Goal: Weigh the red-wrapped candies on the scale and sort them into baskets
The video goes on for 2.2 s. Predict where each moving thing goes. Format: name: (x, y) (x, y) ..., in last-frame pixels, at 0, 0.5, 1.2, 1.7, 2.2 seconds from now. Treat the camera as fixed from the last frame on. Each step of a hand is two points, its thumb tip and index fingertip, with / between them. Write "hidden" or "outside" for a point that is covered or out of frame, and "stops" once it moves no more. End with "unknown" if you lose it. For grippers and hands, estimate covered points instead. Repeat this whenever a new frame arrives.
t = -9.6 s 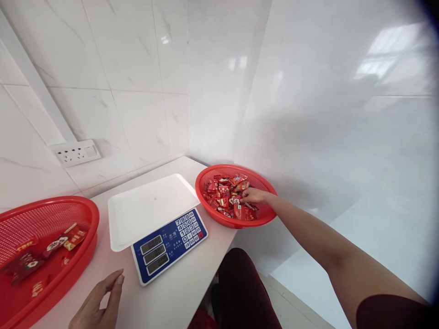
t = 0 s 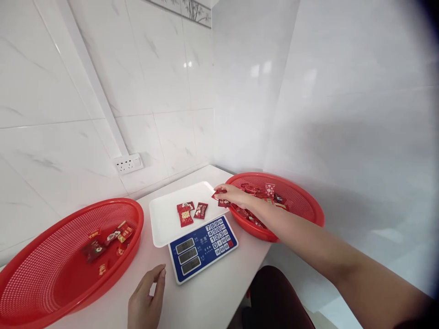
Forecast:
red candy packet with white label: (222, 198) (216, 200) (214, 207) (214, 201) (214, 201)
right hand: (213, 197)/(213, 192) (215, 201)/(212, 188) (205, 202)/(204, 197) (181, 222)/(190, 217) (189, 211)/(185, 209)

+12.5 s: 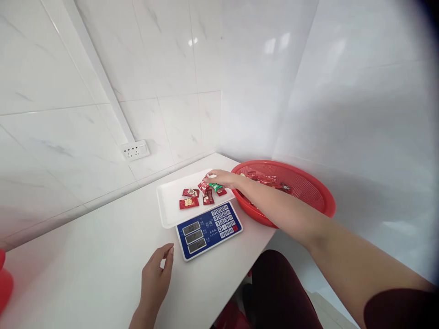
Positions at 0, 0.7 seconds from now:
green and red candy packet: (217, 187) (227, 194)
right hand: (203, 183)/(206, 179) (212, 192)/(212, 186)

